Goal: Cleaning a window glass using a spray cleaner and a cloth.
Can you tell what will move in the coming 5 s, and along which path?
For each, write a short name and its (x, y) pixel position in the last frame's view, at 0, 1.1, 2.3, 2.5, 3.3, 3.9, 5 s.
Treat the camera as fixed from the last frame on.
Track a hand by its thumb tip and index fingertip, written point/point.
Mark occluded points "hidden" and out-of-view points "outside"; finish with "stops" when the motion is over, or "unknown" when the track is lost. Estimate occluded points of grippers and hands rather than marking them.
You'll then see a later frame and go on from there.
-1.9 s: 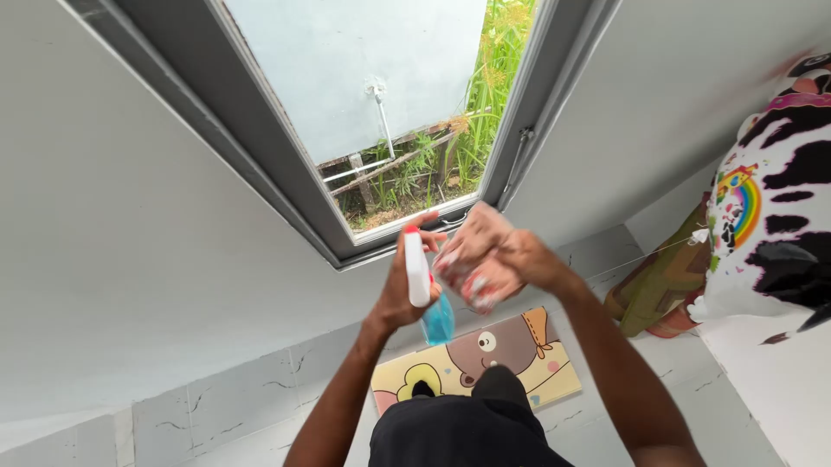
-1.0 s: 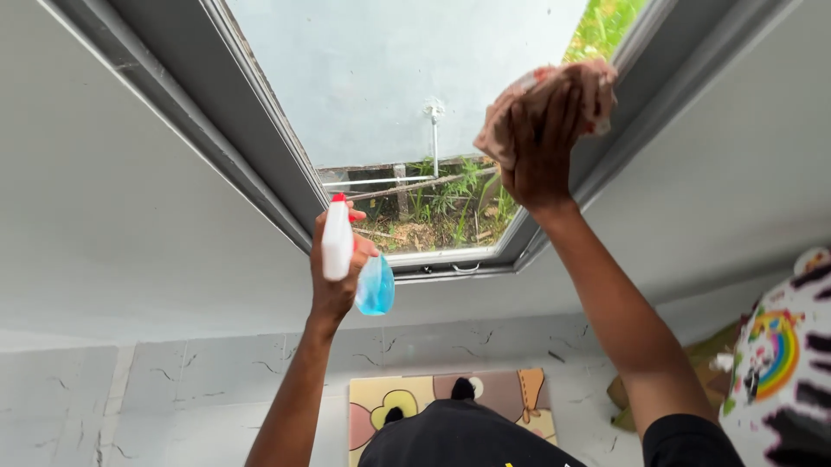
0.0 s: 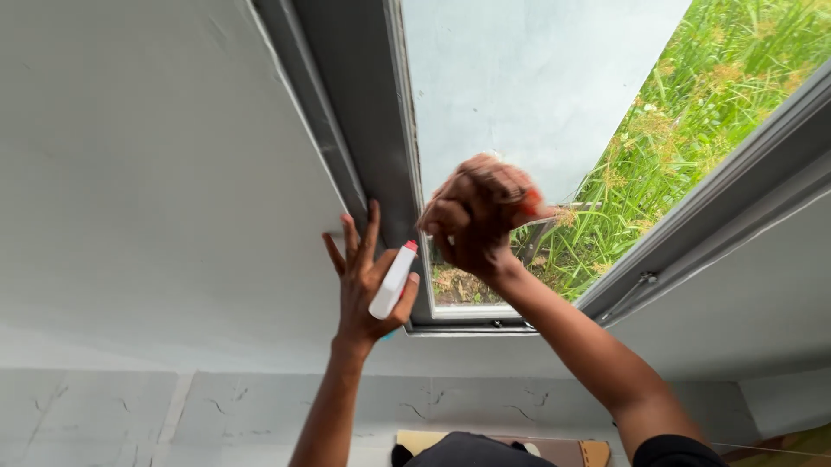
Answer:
pink patterned cloth: (486, 197) (498, 144) (683, 114) (619, 111) (597, 144) (576, 175) (459, 221)
left hand: (410, 273)/(411, 256) (391, 283)/(392, 264) (402, 276)/(400, 255) (406, 277)/(402, 261) (389, 278)/(383, 262) (397, 276)/(390, 259) (381, 281)/(381, 257)
right hand: (428, 220)/(436, 207) (432, 158)/(445, 110) (619, 134)/(681, 86) (560, 130)/(598, 83) (540, 162)/(567, 122) (518, 185)/(553, 147) (416, 218)/(428, 209)

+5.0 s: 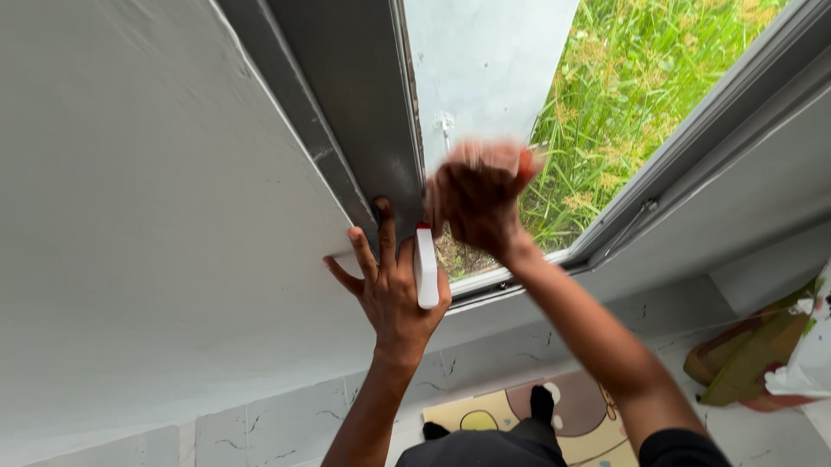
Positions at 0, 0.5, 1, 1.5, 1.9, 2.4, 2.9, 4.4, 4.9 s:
spray bottle with blue cleaner: (427, 274) (423, 274) (417, 278) (458, 274) (519, 270) (568, 275) (532, 319) (461, 369) (486, 353)
pink patterned cloth: (483, 182) (489, 175) (470, 241) (592, 142) (742, 12) (619, 117) (572, 241) (503, 305) (508, 299)
left hand: (430, 266)/(420, 241) (432, 269)/(415, 248) (421, 273)/(404, 261) (472, 264)/(454, 234) (536, 258)/(516, 231) (572, 265)/(580, 234) (547, 289)/(511, 264) (461, 324)/(438, 328) (505, 313)/(474, 304)
right hand: (436, 191)/(446, 178) (432, 189)/(442, 167) (438, 260)/(444, 238) (543, 159)/(588, 112) (671, 16)/outside (570, 152)/(603, 106) (593, 215)/(547, 210) (513, 285)/(492, 283) (508, 289)/(483, 284)

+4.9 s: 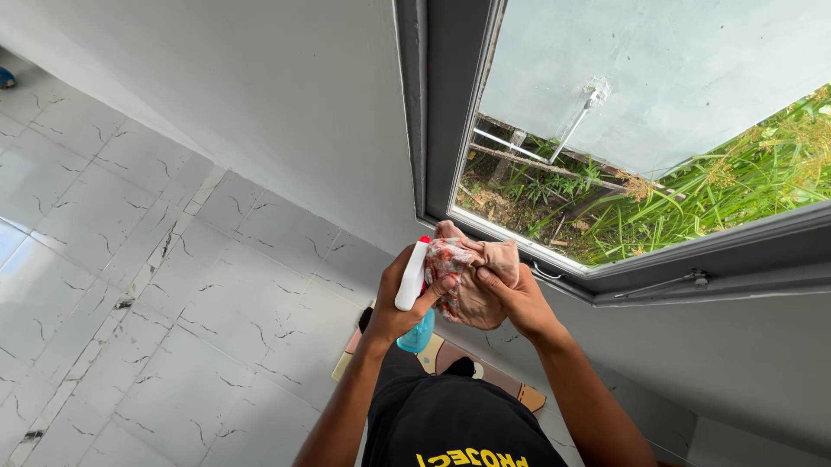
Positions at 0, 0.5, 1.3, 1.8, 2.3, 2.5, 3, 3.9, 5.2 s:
spray bottle with blue cleaner: (413, 292) (411, 298) (419, 300) (414, 297) (410, 299) (416, 310) (417, 271) (375, 208) (418, 225)
pink patterned cloth: (471, 276) (470, 281) (474, 301) (470, 298) (470, 314) (475, 318) (475, 291) outside outside
left hand: (455, 279)/(441, 252) (440, 285)/(431, 275) (444, 297)/(442, 282) (432, 291)/(448, 266) (438, 293)/(439, 254) (457, 307)/(457, 282) (460, 259)/(446, 246) (410, 205)/(412, 185) (448, 222)/(453, 210)
right hand: (481, 271)/(468, 252) (492, 272)/(480, 256) (526, 279)/(465, 262) (513, 275)/(476, 266) (494, 315)/(465, 264) (504, 304)/(468, 269) (506, 286)/(478, 270) (671, 104)/(770, 82) (793, 124)/outside

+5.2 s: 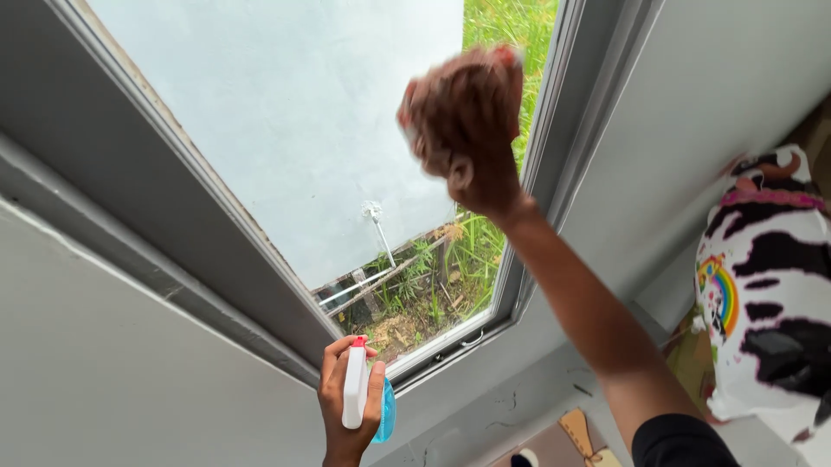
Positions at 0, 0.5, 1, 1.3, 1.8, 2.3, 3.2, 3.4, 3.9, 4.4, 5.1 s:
spray bottle with blue cleaner: (364, 390) (408, 374) (408, 362) (403, 371) (378, 390) (341, 402) (360, 390) (388, 367) (429, 342) (424, 353) (359, 409)
pink patterned cloth: (462, 110) (492, 177) (480, 105) (476, 69) (445, 205) (320, 149) (407, 231) (455, 201) (493, 62) (499, 128) (370, 238)
left hand: (377, 363)/(371, 354) (416, 349)/(410, 337) (416, 336)/(409, 329) (409, 341)/(403, 336) (388, 360)/(381, 353) (357, 375)/(350, 368) (379, 366)/(373, 357) (406, 344)/(398, 335) (442, 319)/(434, 311) (435, 327)/(427, 321) (369, 378)/(361, 371)
right hand: (442, 138)/(426, 98) (460, 201)/(452, 166) (457, 127)/(454, 84) (442, 105)/(456, 50) (417, 231)/(418, 199) (286, 194)/(258, 153) (388, 263)/(378, 241) (425, 236)/(420, 210) (452, 92)/(477, 39) (465, 168)/(471, 128) (332, 276)/(328, 240)

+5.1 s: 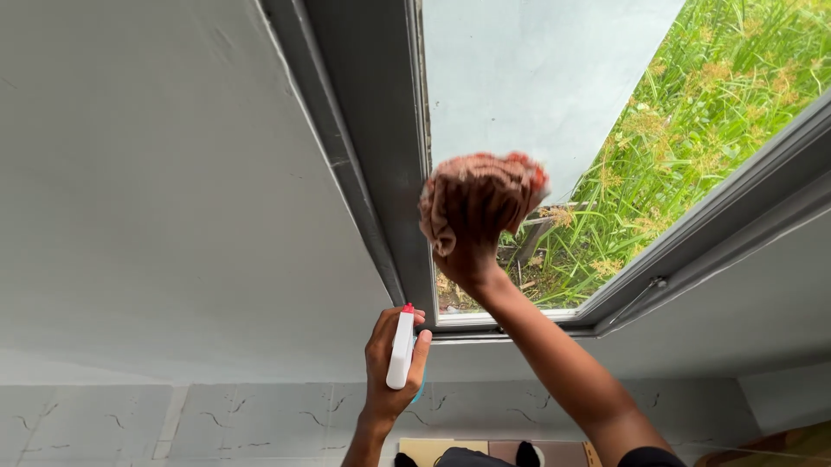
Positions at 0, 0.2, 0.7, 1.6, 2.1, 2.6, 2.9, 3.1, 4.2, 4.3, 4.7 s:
spray bottle with blue cleaner: (403, 353) (390, 341) (438, 327) (498, 318) (470, 341) (400, 367) (375, 369) (365, 366) (430, 353) (443, 351) (497, 341)
pink patterned cloth: (482, 197) (481, 158) (530, 221) (738, 65) (636, 211) (471, 245) (462, 209) (456, 125) (567, 136) (657, 85) (663, 158)
left hand: (424, 331)/(420, 320) (414, 325)/(410, 316) (463, 313)/(461, 302) (520, 302)/(515, 292) (491, 322)/(485, 312) (418, 346)/(415, 336) (395, 348)/(391, 339) (388, 346)/(384, 337) (450, 334)/(446, 325) (463, 333)/(460, 323) (518, 322)/(511, 314)
right hand: (427, 216)/(440, 180) (428, 189)/(443, 138) (490, 234)/(491, 211) (665, 93)/(709, 35) (576, 220)/(625, 199) (434, 262)/(453, 227) (401, 228)/(408, 223) (380, 130)/(386, 109) (536, 163)/(534, 131) (603, 121)/(624, 64) (603, 181)/(627, 143)

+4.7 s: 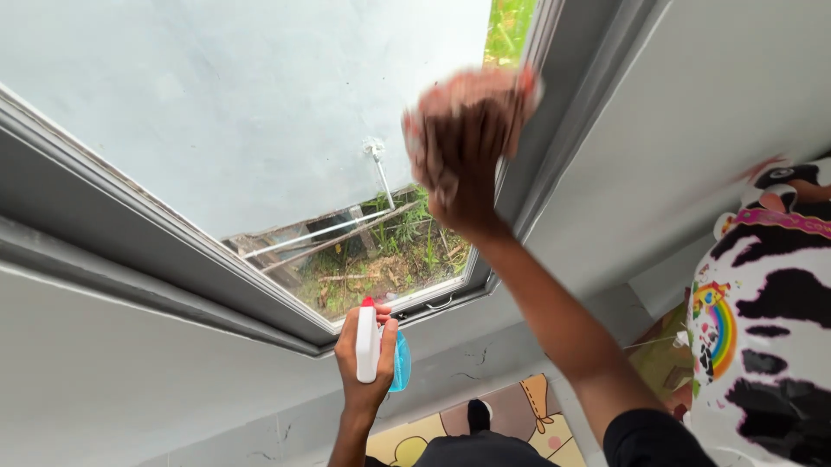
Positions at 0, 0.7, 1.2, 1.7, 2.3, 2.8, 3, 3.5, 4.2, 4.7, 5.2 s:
spray bottle with blue cleaner: (377, 346) (350, 398) (277, 426) (318, 371) (371, 334) (341, 359) (319, 379) (283, 398) (264, 416) (267, 420) (314, 385)
pink patterned cloth: (470, 126) (378, 244) (281, 275) (358, 250) (449, 214) (440, 236) (416, 250) (381, 263) (331, 282) (329, 278) (360, 264)
left hand: (391, 321)/(385, 315) (356, 368)/(350, 361) (291, 396)/(284, 389) (336, 347)/(332, 338) (387, 312)/(381, 304) (354, 334)/(348, 328) (331, 352)/(325, 345) (299, 373)/(295, 364) (283, 394)/(280, 384) (284, 397)/(284, 389) (327, 360)/(323, 354)
right hand: (431, 161)/(432, 121) (356, 273)/(353, 238) (257, 318)/(247, 283) (366, 263)/(345, 250) (441, 235)/(437, 216) (400, 258)/(413, 232) (370, 271)/(376, 251) (332, 283)/(344, 262) (286, 314)/(294, 289) (327, 304)/(307, 287) (376, 273)/(347, 269)

